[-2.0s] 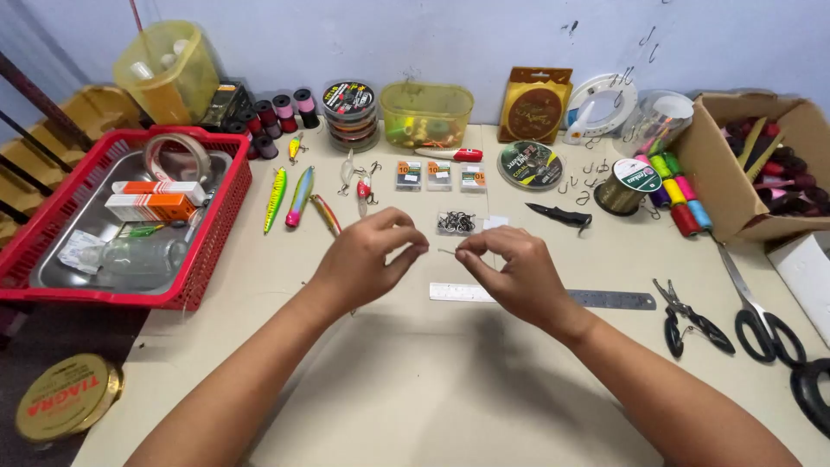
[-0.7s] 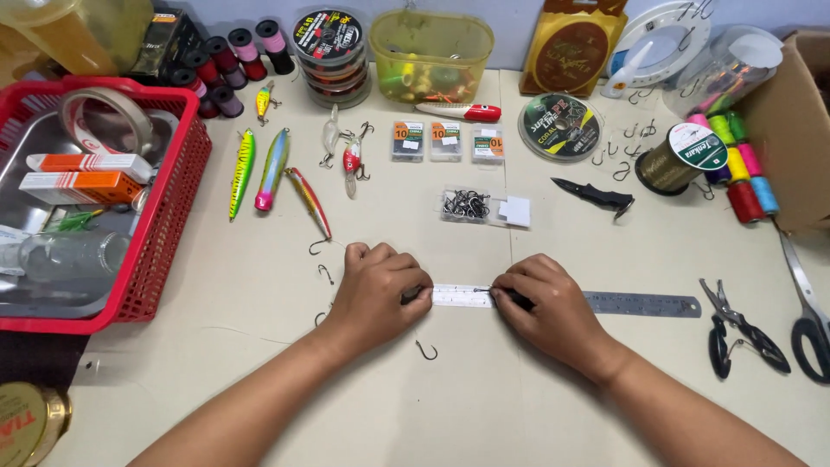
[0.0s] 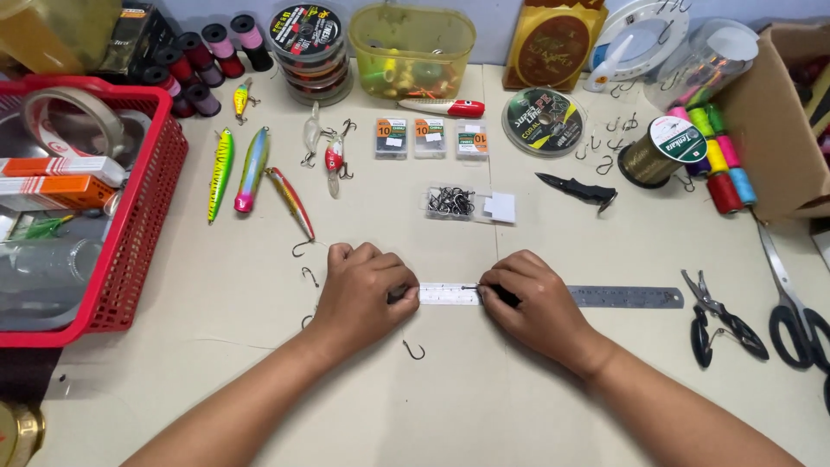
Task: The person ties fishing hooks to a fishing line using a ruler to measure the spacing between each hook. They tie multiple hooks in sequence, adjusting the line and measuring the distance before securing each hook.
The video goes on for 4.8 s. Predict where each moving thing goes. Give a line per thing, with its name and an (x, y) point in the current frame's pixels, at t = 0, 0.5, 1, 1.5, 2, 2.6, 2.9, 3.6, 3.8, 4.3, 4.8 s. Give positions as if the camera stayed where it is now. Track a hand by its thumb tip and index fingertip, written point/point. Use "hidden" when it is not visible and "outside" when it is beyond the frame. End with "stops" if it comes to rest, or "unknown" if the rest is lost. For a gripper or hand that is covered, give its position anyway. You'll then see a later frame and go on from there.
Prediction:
fishing line with tied hooks: (423, 287) (422, 287) (427, 248) (506, 320) (472, 308) (480, 354) (486, 365) (487, 337) (489, 354) (464, 384) (495, 376)
black fishing hook: (472, 287) (474, 288) (490, 249) (521, 202) (536, 203) (528, 226) (533, 230) hidden hidden hidden hidden
left hand: (414, 286)/(412, 289) (414, 287)/(414, 289) (418, 240)/(424, 238) (509, 216)/(513, 230) (505, 211)/(511, 210) (512, 229)/(526, 233) (520, 233)/(538, 243) (531, 254)/(546, 251) (531, 269)/(544, 269) (562, 315)/(551, 306) (567, 313)/(564, 307)
right hand: (482, 287)/(478, 282) (483, 286)/(479, 281) (512, 268)/(503, 248) (538, 218)/(530, 199) (551, 218)/(542, 199) (529, 230)/(530, 222) (539, 230)/(539, 216) (536, 257)/(550, 229) (530, 266)/(546, 243) (537, 292)/(555, 268) (549, 284)/(565, 261)

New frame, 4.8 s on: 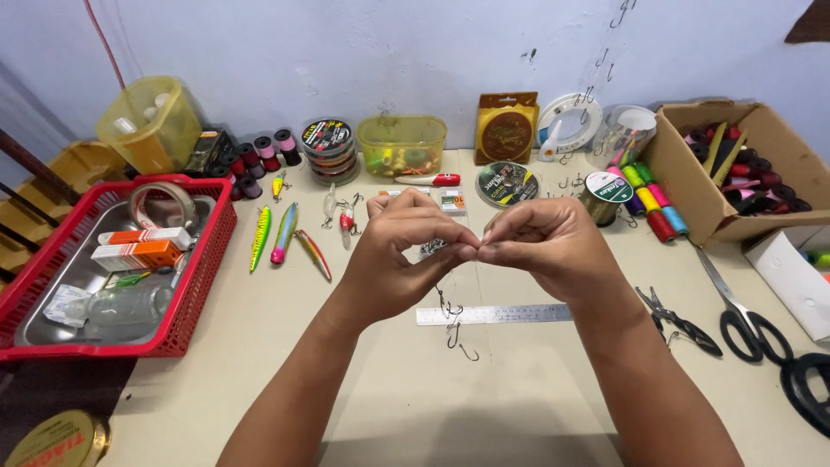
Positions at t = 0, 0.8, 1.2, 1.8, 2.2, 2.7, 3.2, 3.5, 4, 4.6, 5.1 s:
fishing line with tied hooks: (450, 309) (434, 280) (411, 302) (447, 281) (434, 269) (440, 274) (443, 279) (443, 251) (434, 251) (451, 246) (436, 262)
black fishing hook: hidden (453, 204) (470, 191) (494, 173) (480, 183) (466, 206) (481, 185) (489, 174) (481, 179) (466, 205) (457, 222)
left hand: (476, 250)/(475, 247) (449, 215)/(450, 212) (440, 204)/(441, 198) (465, 197)/(465, 195) (459, 200)/(462, 200) (460, 213)/(466, 209) (452, 207)/(454, 204) (457, 195)/(457, 190) (449, 189)/(454, 192) (456, 201)/(458, 201) (457, 215)/(457, 218)
right hand: (484, 257)/(489, 240) (496, 219)/(475, 201) (468, 220)/(457, 235) (499, 193)/(507, 168) (485, 206)/(490, 180) (476, 214)/(472, 199) (475, 220)/(475, 211) (498, 186)/(499, 164) (483, 198)/(490, 178) (474, 208)/(470, 195) (463, 212)/(458, 215)

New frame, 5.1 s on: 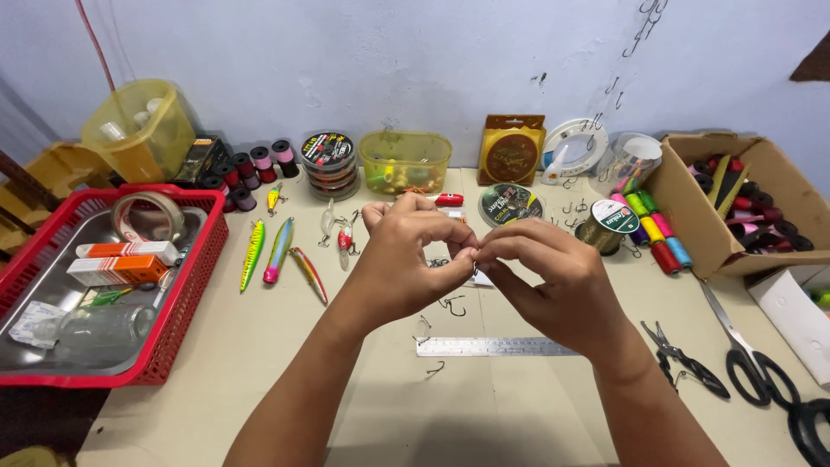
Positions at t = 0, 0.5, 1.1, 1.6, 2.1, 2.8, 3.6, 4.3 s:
fishing line with tied hooks: (450, 306) (439, 312) (436, 326) (438, 323) (446, 319) (446, 303) (417, 327) (426, 327)
black fishing hook: (475, 265) (498, 220) (491, 229) (492, 229) (488, 245) (476, 256) (505, 242) (521, 238)
left hand: (474, 255)/(473, 258) (469, 238)/(474, 241) (459, 230)/(472, 238) (459, 228)/(475, 235) (465, 230)/(478, 238) (474, 243)/(477, 240) (468, 241)/(476, 238) (475, 253)/(481, 248)
right hand: (481, 254)/(477, 258) (501, 237)/(507, 218) (502, 243)/(499, 231) (506, 242)/(504, 231) (509, 243)/(498, 236) (482, 261)/(479, 255) (522, 254)/(520, 258) (542, 246)/(536, 248)

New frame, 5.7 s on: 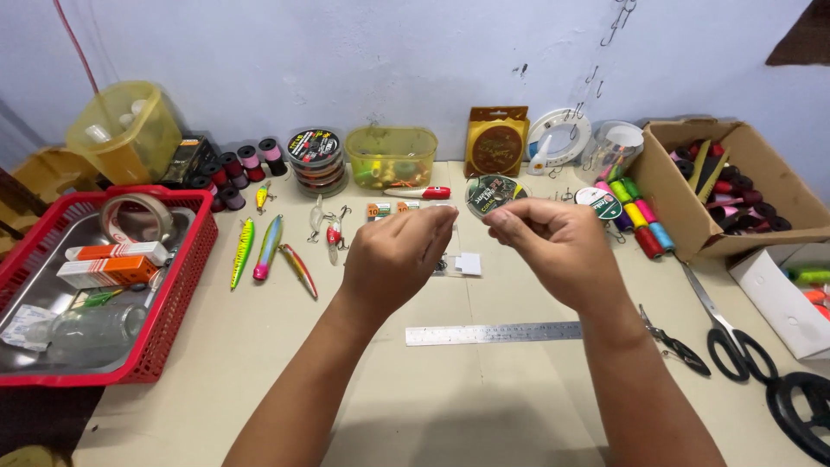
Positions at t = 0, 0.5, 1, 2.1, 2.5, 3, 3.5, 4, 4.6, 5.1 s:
fishing line with tied hooks: (442, 265) (437, 291) (428, 314) (434, 267) (414, 308) (420, 274) (412, 301) (451, 307) (419, 293) (429, 307)
black fishing hook: (488, 217) (501, 195) (510, 195) (514, 204) (514, 202) (524, 207) (534, 202) (529, 203) (508, 212) (514, 217)
left hand: (453, 219)/(453, 217) (468, 228)/(467, 216) (456, 238)/(459, 236) (462, 234)/(468, 233) (455, 232)/(459, 229) (454, 236)/(455, 233) (455, 223)/(453, 219) (385, 186)/(416, 198) (433, 211)/(436, 221) (430, 211)/(429, 224)
right hand: (499, 215)/(487, 225) (510, 201)/(498, 204) (527, 196)/(510, 202) (531, 200)/(515, 212) (527, 203)/(511, 216) (542, 203)/(527, 218) (556, 198)/(542, 202) (546, 198)/(529, 204) (527, 212)/(512, 222) (531, 213)/(517, 223)

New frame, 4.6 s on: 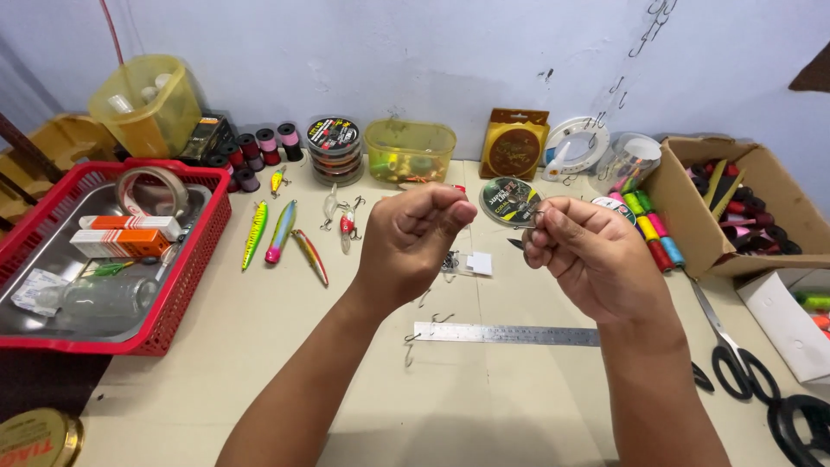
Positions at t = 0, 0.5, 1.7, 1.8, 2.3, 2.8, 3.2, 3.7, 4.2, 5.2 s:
fishing line with tied hooks: (445, 285) (453, 300) (477, 309) (476, 307) (493, 319) (458, 302) (496, 305) (483, 302) (505, 296) (507, 293)
black fishing hook: (537, 211) (541, 217) (535, 230) (532, 235) (507, 219) (477, 200) (444, 195) (457, 192) (445, 195) hidden
left hand: (470, 204)/(471, 214) (467, 204)/(463, 217) (389, 226)/(382, 190) (459, 229)/(458, 208) (532, 249)/(547, 235) (483, 203)/(479, 187) (449, 195)/(448, 174) (454, 189)/(456, 184) (430, 195)/(434, 192) (428, 234)/(414, 240)
right hand: (556, 213)/(540, 222) (559, 214)/(544, 223) (552, 220)/(546, 231) (544, 225)/(542, 238) (525, 246)/(522, 245) (471, 268)/(455, 251) (508, 238)/(501, 225) (512, 245)/(489, 237) (509, 238)/(490, 234) (508, 218)/(493, 214)

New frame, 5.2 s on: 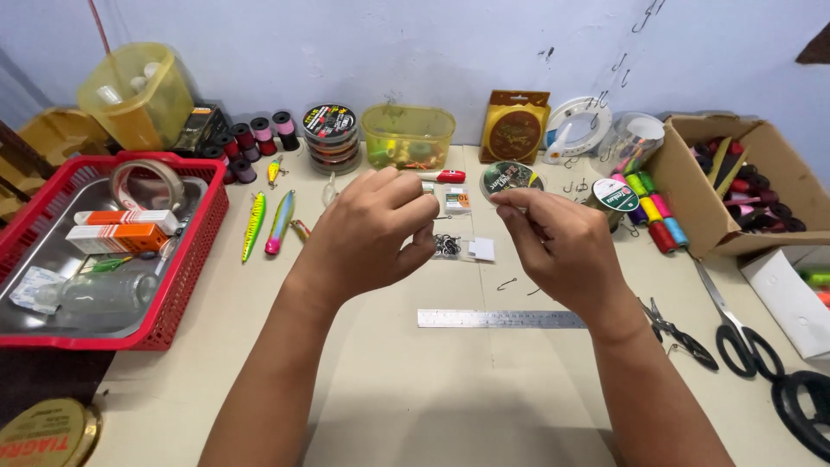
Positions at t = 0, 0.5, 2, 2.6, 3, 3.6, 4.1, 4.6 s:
fishing line with tied hooks: (508, 279) (532, 285) (486, 285) (496, 278) (488, 281) (515, 285) (490, 290) (439, 289)
black fishing hook: hidden hidden hidden hidden (447, 220) (443, 208) (439, 196) (444, 190)
left hand: (426, 221)/(412, 227) (453, 237)/(444, 249) (422, 210)/(409, 227) (419, 211)/(409, 227) (425, 220)/(416, 236) (416, 217)/(418, 231) (427, 192)/(434, 196) (433, 187)/(438, 183)
right hand: (508, 203)/(493, 199) (530, 194)/(514, 197) (500, 217)/(501, 224) (523, 211)/(519, 214) (544, 209)/(537, 219) (552, 205)/(546, 220) (493, 230)/(484, 231) (476, 244)/(476, 243)

